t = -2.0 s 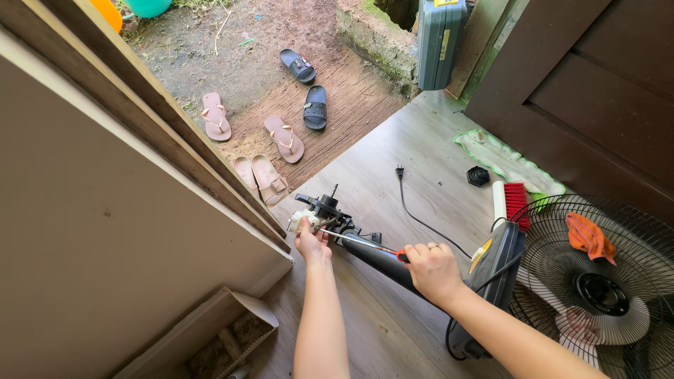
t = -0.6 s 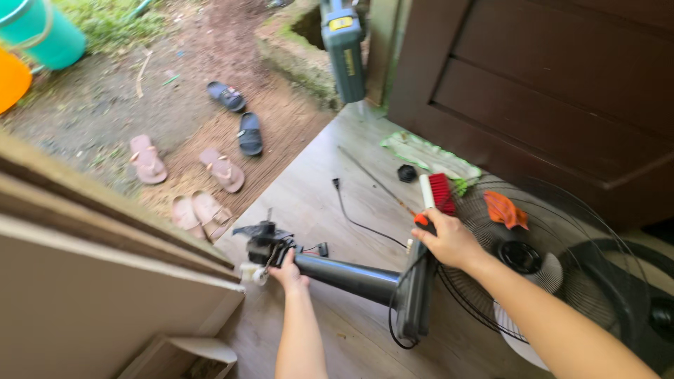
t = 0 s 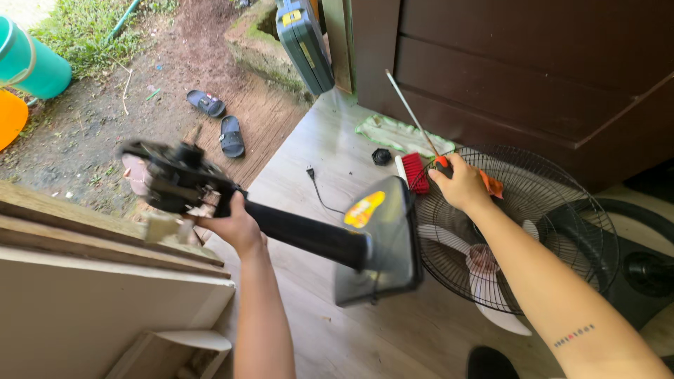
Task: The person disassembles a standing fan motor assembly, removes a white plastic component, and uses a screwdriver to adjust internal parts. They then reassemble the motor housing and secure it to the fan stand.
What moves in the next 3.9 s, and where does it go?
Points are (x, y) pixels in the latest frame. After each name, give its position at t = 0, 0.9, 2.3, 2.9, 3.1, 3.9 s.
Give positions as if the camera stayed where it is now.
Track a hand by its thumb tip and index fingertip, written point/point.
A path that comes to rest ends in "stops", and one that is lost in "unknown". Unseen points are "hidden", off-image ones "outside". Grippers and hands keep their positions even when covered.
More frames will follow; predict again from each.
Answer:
black fan stand with motor: (295, 232) (271, 227) (229, 228) (219, 224) (219, 222) (219, 217)
red and black handled screwdriver: (432, 146) (356, 186) (330, 234) stops
white plastic gearbox with metal plate: (168, 228) (203, 217) (239, 200) (247, 190) (249, 192) (246, 210)
left hand: (236, 194)/(187, 201) (230, 189)/(212, 191) (147, 231)/(138, 216) (189, 205)/(182, 194) (189, 202)/(177, 192) (200, 193)/(187, 184)
right hand: (430, 172)/(442, 162) (365, 206)/(371, 196) (263, 230)/(259, 172) (254, 208)/(249, 170) (256, 211)/(247, 174) (255, 223)/(243, 195)

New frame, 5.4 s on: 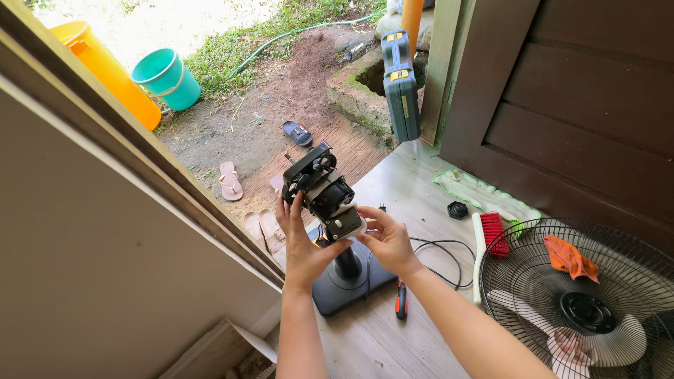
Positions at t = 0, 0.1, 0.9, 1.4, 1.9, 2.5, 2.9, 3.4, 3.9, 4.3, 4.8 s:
black fan stand with motor: (339, 244) (341, 243) (350, 219) (357, 222) (377, 236) (377, 237) (376, 234) (382, 232) (379, 237) (378, 239) (372, 243)
white plastic gearbox with metal plate: (344, 224) (347, 219) (361, 204) (361, 200) (398, 195) (400, 198) (394, 196) (404, 193) (391, 217) (373, 233) (348, 239)
left hand: (351, 243)/(297, 192) (347, 242)/(290, 194) (301, 175)/(286, 169) (309, 175)/(300, 172) (347, 187)/(333, 185) (353, 178)/(338, 164) (348, 179)/(337, 166) (356, 182)/(340, 162) (357, 167)/(352, 160) (367, 186)/(331, 159) (365, 259)/(325, 194)
right hand: (359, 236)/(359, 209) (360, 232)/(359, 204) (373, 208)/(372, 191) (368, 218)/(371, 185) (396, 215)/(393, 188) (393, 218)/(400, 183) (390, 219)/(394, 184) (400, 214)/(399, 180) (390, 241)/(391, 212) (363, 255)/(383, 224) (374, 247)/(369, 230)

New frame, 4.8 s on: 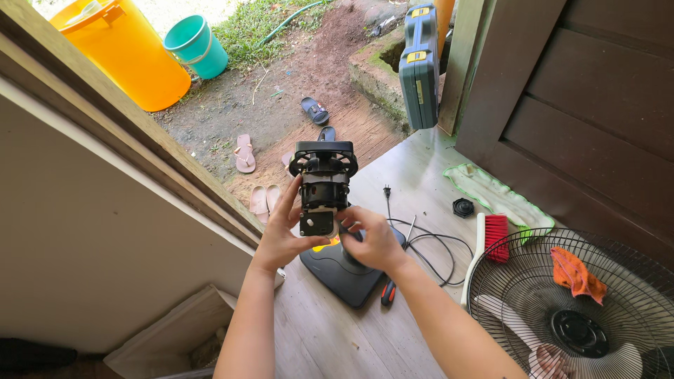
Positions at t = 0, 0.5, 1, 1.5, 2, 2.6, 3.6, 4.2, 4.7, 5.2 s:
black fan stand with motor: (341, 230) (343, 228) (327, 229) (326, 229) (326, 225) (326, 223) (326, 219) (300, 225) stops
white plastic gearbox with metal plate: (317, 222) (313, 222) (290, 223) (283, 224) (283, 226) (273, 209) (257, 198) (259, 192) (262, 188) (263, 186)
left hand: (329, 244)/(297, 175) (323, 237)/(294, 200) (294, 235)/(269, 215) (299, 229)/(270, 209) (298, 226)/(269, 199) (286, 198)/(259, 184) (265, 190)/(243, 180) (267, 184)/(244, 173) (272, 178)/(248, 179) (280, 185)/(253, 177)
right hand: (344, 233)/(341, 216) (345, 213)/(342, 196) (324, 227)/(322, 205) (336, 209)/(335, 191) (317, 237)/(327, 205) (319, 231)/(322, 203) (326, 227)/(327, 200) (291, 191)/(288, 148) (282, 173)/(276, 134) (282, 162)/(274, 129)

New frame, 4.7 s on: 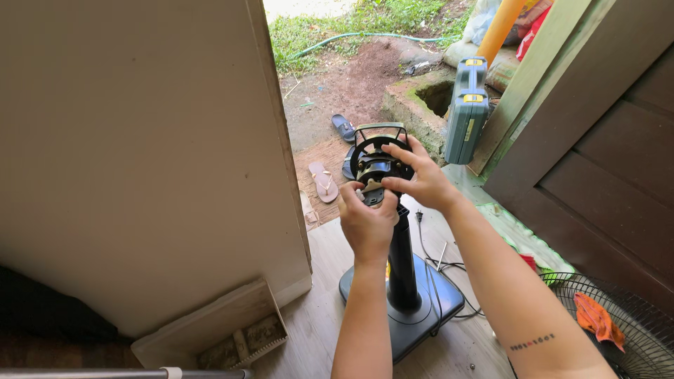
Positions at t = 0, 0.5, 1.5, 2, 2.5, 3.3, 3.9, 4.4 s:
white plastic gearbox with metal plate: (374, 196) (375, 193) (382, 195) (381, 193) (365, 187) (373, 184) (370, 182) (362, 186)
left hand: (388, 188)/(359, 184) (398, 195)/(364, 183) (398, 208)/(381, 178) (398, 207)/(382, 177) (382, 202)/(352, 178) (400, 210)/(354, 169) (395, 195)/(352, 165) (380, 192)/(354, 168)
right hand: (386, 185)/(386, 147) (388, 174)/(382, 142) (398, 175)/(389, 147) (390, 184)/(389, 146) (376, 173)/(381, 138) (386, 172)/(386, 136) (387, 171)/(383, 138) (380, 177)/(374, 143)

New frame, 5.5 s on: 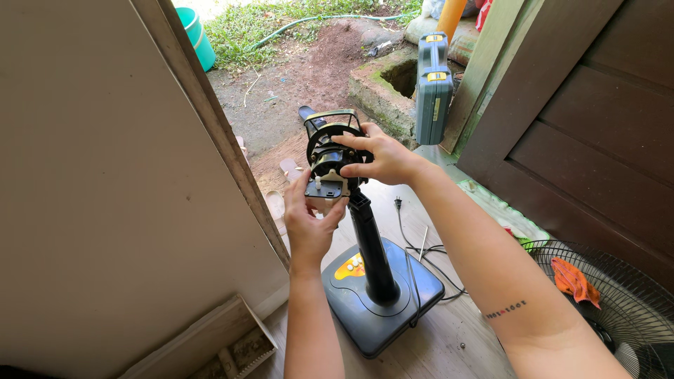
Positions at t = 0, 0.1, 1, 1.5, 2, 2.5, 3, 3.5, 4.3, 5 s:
black fan stand with motor: (366, 232) (368, 232) (387, 223) (389, 210) (403, 219) (402, 225) (398, 220) stops
white plastic gearbox with metal plate: (325, 191) (329, 192) (400, 196) (411, 165) (412, 181) (408, 187) (408, 177) (407, 183) (416, 173) (413, 172)
left hand: (345, 200)/(308, 169) (350, 199)/(311, 170) (337, 192)/(316, 171) (364, 187)/(353, 179) (351, 183)/(326, 171) (344, 154)/(341, 156) (347, 155)/(345, 161) (347, 152)/(345, 158) (348, 149)/(347, 157) (352, 148)/(349, 151)
right hand: (346, 176)/(335, 139) (343, 173)/(336, 138) (392, 182)/(357, 144) (404, 150)/(396, 140) (405, 204)/(400, 155) (399, 208)/(408, 167) (399, 198)/(409, 163) (399, 202)/(414, 166) (411, 194)/(412, 158) (404, 189)/(415, 153)

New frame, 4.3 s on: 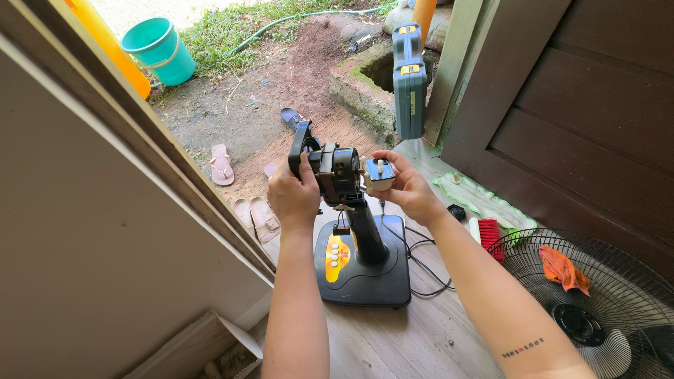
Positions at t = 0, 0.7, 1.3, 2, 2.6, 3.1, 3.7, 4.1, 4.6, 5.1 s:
white plastic gearbox with metal plate: (378, 173) (374, 171) (368, 180) (366, 187) (371, 176) (374, 180) (383, 179) (376, 179) (375, 169) (374, 157)
left hand: (302, 154)/(304, 163) (306, 153)/(305, 156) (304, 147)/(304, 149) (305, 145)/(305, 150) (307, 143)/(306, 149) (307, 143)/(307, 150) (307, 143)/(308, 151) (306, 144)/(308, 150) stops
right hand: (374, 195)/(374, 157) (367, 190)/(374, 152) (362, 196)/(371, 160) (359, 203)/(367, 164) (368, 201)/(366, 157) (369, 206)/(368, 163) (372, 204)/(383, 165) (372, 203)/(377, 158) (367, 173)/(370, 159) (371, 157)/(368, 147)

